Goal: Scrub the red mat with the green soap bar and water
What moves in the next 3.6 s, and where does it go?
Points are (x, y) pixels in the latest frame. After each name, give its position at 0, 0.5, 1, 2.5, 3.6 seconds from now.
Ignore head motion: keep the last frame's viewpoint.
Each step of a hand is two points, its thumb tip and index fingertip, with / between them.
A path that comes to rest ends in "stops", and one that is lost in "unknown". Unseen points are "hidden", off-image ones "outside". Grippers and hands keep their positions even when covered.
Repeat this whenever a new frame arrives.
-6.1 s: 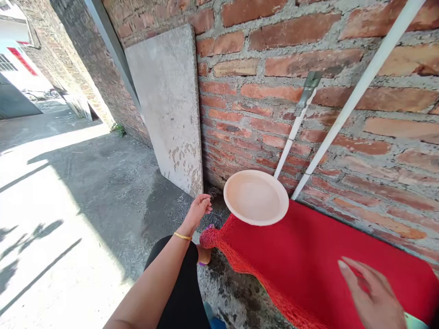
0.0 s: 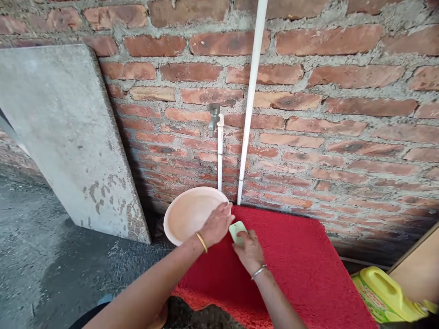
green soap bar: (239, 233) (277, 230) (295, 231) (271, 211) (291, 252)
left hand: (230, 218)/(230, 207) (238, 256)/(234, 235) (236, 256)/(233, 236) (238, 255)/(233, 236) (220, 302)/(227, 269)
right hand: (239, 244)/(239, 236) (272, 237)/(274, 233) (292, 236)/(294, 232) (269, 218)/(271, 214) (288, 263)/(289, 254)

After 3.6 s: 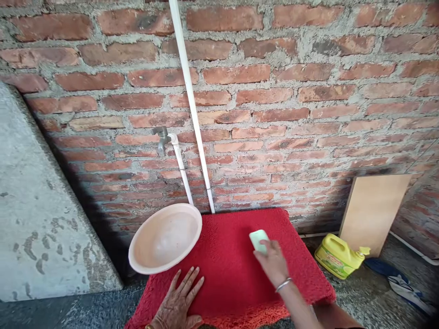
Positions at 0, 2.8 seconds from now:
green soap bar: (261, 242) (273, 260)
right hand: (259, 252)/(260, 244) (266, 266)/(270, 260)

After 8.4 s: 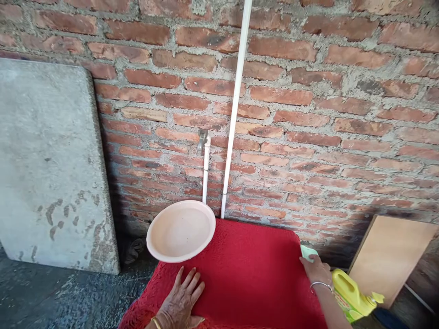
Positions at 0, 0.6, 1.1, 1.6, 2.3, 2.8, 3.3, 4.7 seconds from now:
green soap bar: (309, 254) (220, 223) (301, 239) (221, 234) (279, 240) (241, 241) (315, 271) hidden
right hand: (304, 254)/(305, 255) (218, 232)/(220, 226) (297, 240)/(300, 241) (217, 244)/(220, 238) (275, 244)/(277, 243) (239, 250)/(241, 246) (309, 276)/(309, 275) unknown

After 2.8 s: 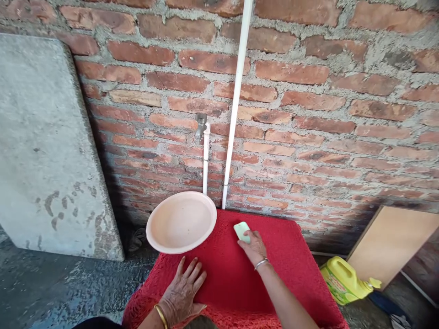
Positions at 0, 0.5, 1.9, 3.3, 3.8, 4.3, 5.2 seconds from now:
green soap bar: (243, 232) (318, 261) hidden (248, 262) (285, 277) (295, 296) outside
left hand: (204, 309)/(206, 274) (204, 305)/(206, 274) (202, 308)/(205, 273) (163, 266)/(165, 261) (163, 264)/(166, 260) (165, 264)/(166, 260) (167, 265)/(165, 263)
right hand: (241, 241)/(243, 236) (312, 265)/(311, 265) unknown

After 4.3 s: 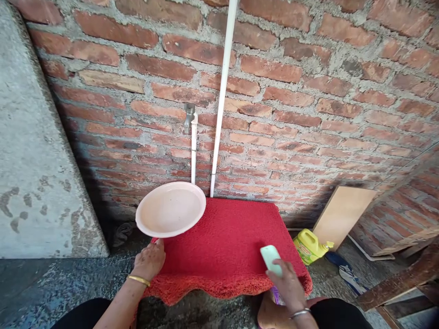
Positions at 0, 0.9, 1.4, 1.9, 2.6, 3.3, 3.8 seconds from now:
green soap bar: (272, 260) (293, 281) (290, 289) (246, 292) (240, 293) (262, 243) (271, 236)
right hand: (271, 271)/(272, 265) (301, 281)/(291, 277) (303, 291)/(284, 282) (259, 301)/(243, 290) (255, 301)/(237, 292) (263, 254)/(262, 243) (269, 243)/(271, 238)

